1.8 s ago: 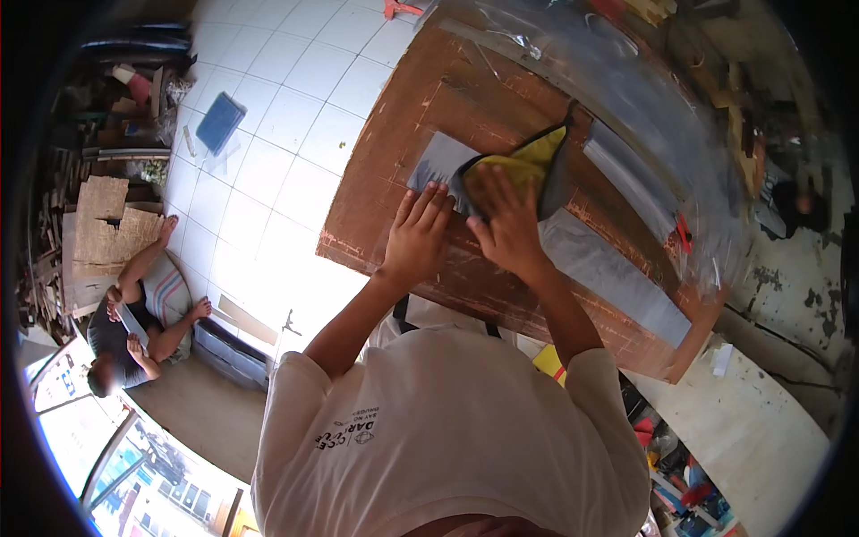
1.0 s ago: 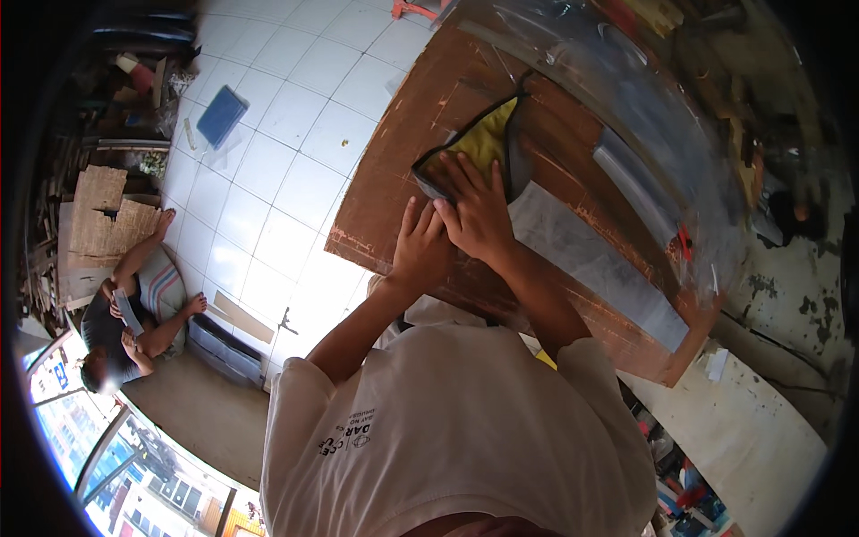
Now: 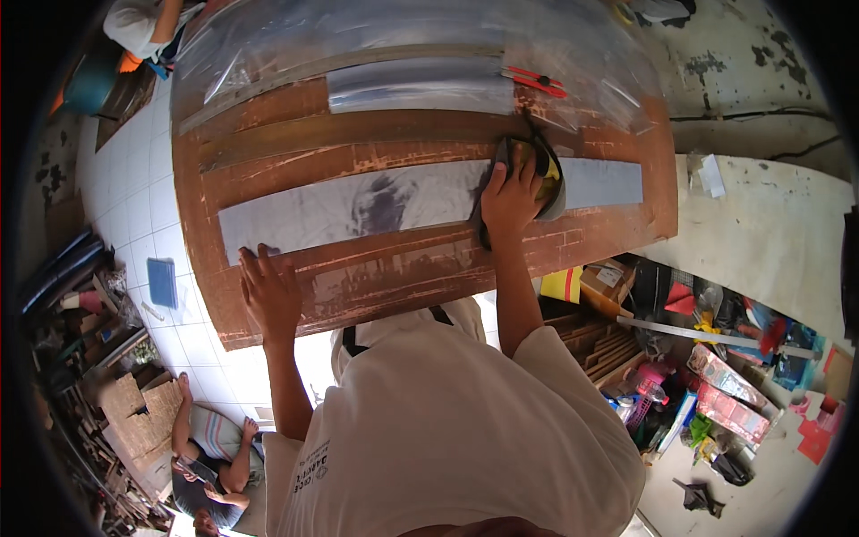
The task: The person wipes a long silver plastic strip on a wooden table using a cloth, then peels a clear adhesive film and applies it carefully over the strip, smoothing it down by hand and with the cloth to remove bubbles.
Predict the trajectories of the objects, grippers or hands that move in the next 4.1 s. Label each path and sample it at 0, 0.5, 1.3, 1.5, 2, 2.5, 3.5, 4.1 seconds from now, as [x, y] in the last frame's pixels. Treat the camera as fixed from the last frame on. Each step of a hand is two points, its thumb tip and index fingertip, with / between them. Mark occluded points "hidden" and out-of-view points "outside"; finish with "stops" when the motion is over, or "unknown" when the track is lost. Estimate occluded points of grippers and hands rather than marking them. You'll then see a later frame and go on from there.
yellow and grey cloth: [526, 183] [615, 188] [635, 187] [546, 180] [640, 178] [521, 107] [318, 104] [318, 104]
left hand: [287, 263]/[261, 246] [281, 255]/[258, 245] [289, 253]/[259, 236] [293, 248]/[266, 226] [295, 246]/[267, 224] [239, 244]/[218, 238] [228, 247]/[217, 236] [226, 253]/[222, 237]
right hand: [498, 165]/[517, 148] [604, 156]/[617, 154] [655, 187]/[645, 187] [534, 169]/[554, 155] [652, 175]/[654, 183] [558, 58]/[540, 54] [448, 245]/[444, 238] [467, 197]/[473, 192]

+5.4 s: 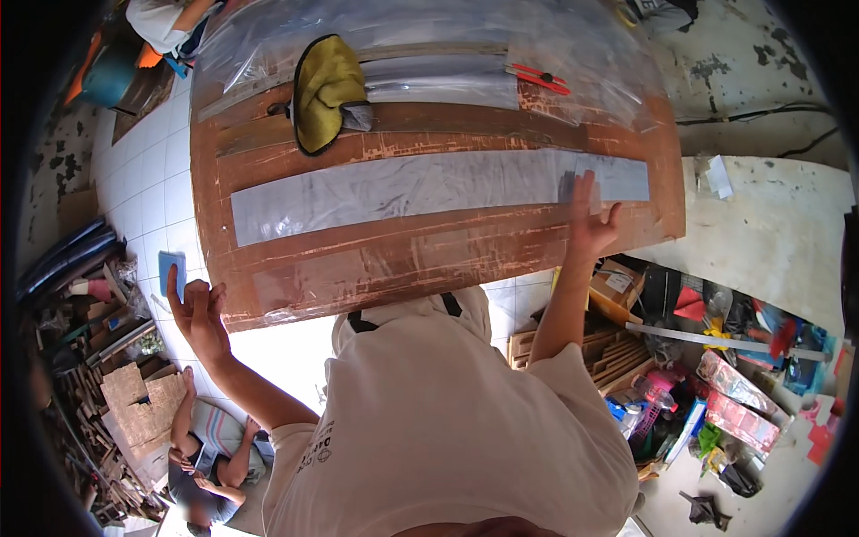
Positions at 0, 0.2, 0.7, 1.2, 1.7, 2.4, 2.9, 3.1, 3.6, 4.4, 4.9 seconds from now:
clear plastic film strip: [423, 235] [433, 248] [445, 267] [438, 268] [432, 262] [431, 259] [442, 255] [444, 257] [462, 261] [447, 250] [447, 250]
left hand: [201, 287]/[175, 267] [220, 291]/[200, 266] [257, 307]/[239, 283] [267, 312]/[233, 293] [263, 314]/[231, 290] [225, 307]/[205, 298] [260, 305]/[252, 301] [257, 303]/[256, 300] [248, 306]/[247, 303] [625, 523]/[633, 512] outside/[609, 527]
right hand: [620, 203]/[597, 180] [628, 192]/[621, 187] [648, 238]/[645, 235] [643, 235]/[645, 236] [646, 234]/[646, 234] [675, 231]/[674, 228] [661, 234]/[657, 231] [659, 231]/[656, 230] [656, 235]/[653, 233] [481, 189]/[475, 182] [399, 213]/[390, 213]

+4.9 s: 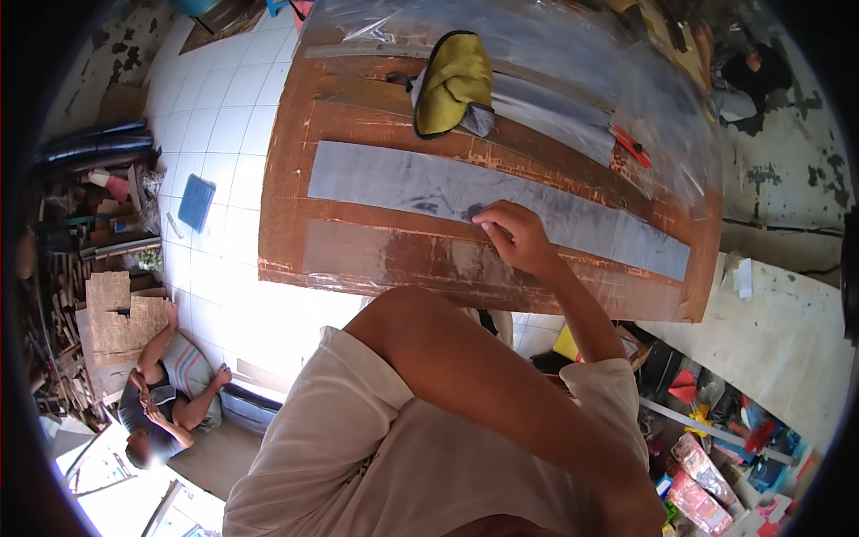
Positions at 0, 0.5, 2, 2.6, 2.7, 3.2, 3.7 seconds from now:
yellow and grey cloth: [454, 85] [454, 85] [571, 388] [597, 394] [599, 385] [657, 381] [604, 375]
left hand: outside outside/[489, 530] [281, 329]/[329, 337] [428, 274]/[440, 301] [457, 261]/[465, 291] [616, 343]/[638, 311] [665, 378]/[667, 358]
right hand: [488, 223]/[480, 220] [462, 182]/[457, 175] [591, 392]/[594, 393] [618, 422]/[624, 408] [616, 418]/[621, 409] [668, 423]/[671, 409] [647, 376]/[662, 369]

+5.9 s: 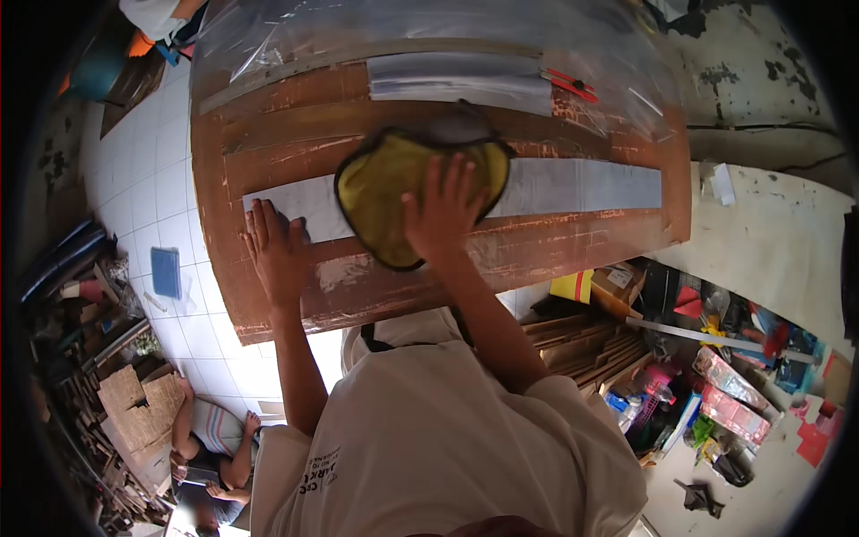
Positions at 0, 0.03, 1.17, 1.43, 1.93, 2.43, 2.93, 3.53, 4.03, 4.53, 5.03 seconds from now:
yellow and grey cloth: [416, 191] [437, 180] [566, 167] [603, 177] [656, 174] [705, 227] [553, 144] [463, 85] stops
clear plastic film strip: [503, 188] [503, 188] [503, 188] [503, 188] [503, 188] [503, 188] [503, 188] [503, 188] [503, 188] [503, 188] [418, 190]
right hand: [401, 197]/[429, 160] [431, 187]/[465, 156] [569, 163]/[604, 168] [606, 166]/[632, 174] [666, 191]/[668, 197] [690, 236]/[699, 228] [580, 136]/[564, 120] [330, 224]/[327, 218] [297, 240]/[295, 226] [297, 237]/[293, 234] [299, 230]/[298, 228]

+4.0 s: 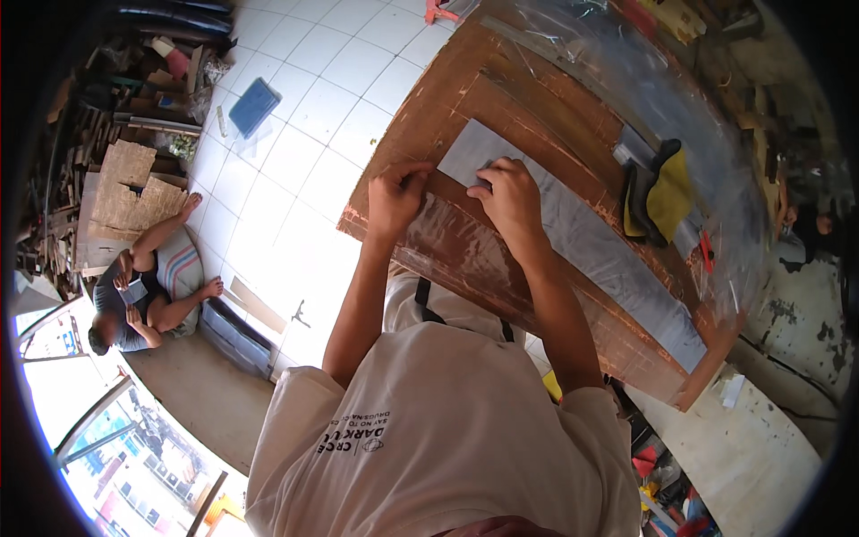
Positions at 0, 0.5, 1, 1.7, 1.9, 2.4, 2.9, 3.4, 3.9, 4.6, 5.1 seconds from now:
clear plastic film strip: [577, 235] [577, 235] [585, 238] [586, 243] [585, 241] [587, 245] [587, 244] [586, 244] [589, 248] [593, 250] [598, 256]
left hand: [422, 175]/[426, 167] [421, 173]/[426, 166] [450, 164]/[446, 153] [458, 170]/[451, 152] [456, 171]/[448, 153] [461, 172]/[453, 154] [461, 173]/[455, 156] [468, 179]/[468, 162] [475, 185]/[478, 169] [488, 203]/[499, 185] [503, 207]/[516, 189]
right hand: [473, 191]/[482, 180] [477, 190]/[478, 185] [485, 186]/[487, 184] [466, 161]/[463, 159] [463, 163]/[461, 160] [465, 166]/[465, 163] [469, 168]/[469, 164] [475, 177]/[479, 171] [482, 184]/[490, 176] [500, 207]/[509, 198] [512, 216]/[521, 205]

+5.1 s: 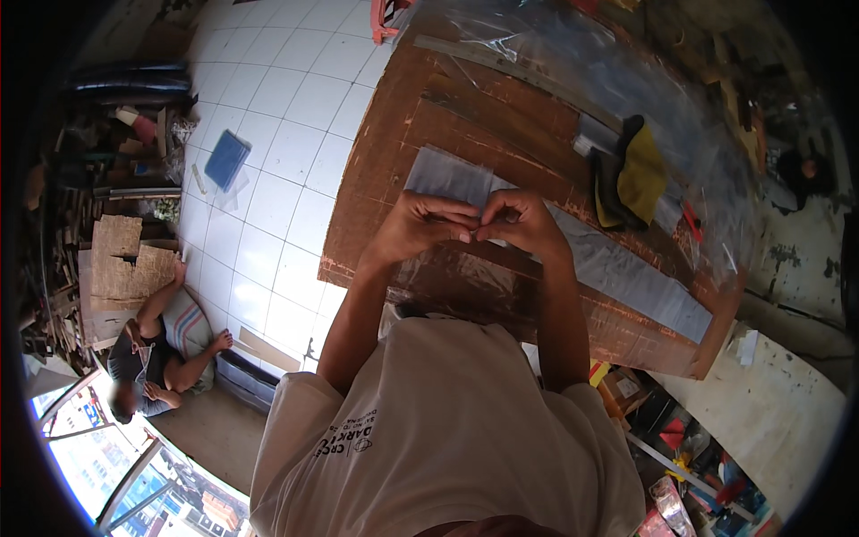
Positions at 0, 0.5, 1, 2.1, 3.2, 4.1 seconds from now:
left hand: [466, 232]/[476, 211] [470, 233]/[481, 212] [469, 211]/[469, 193] [451, 194]/[462, 187] [470, 199]/[475, 188] [469, 203]/[471, 189]
right hand: [477, 239]/[485, 225] [481, 240]/[488, 227] [486, 200]/[491, 184] [470, 192]/[470, 187] [487, 191]/[490, 177] [491, 187]/[491, 178]

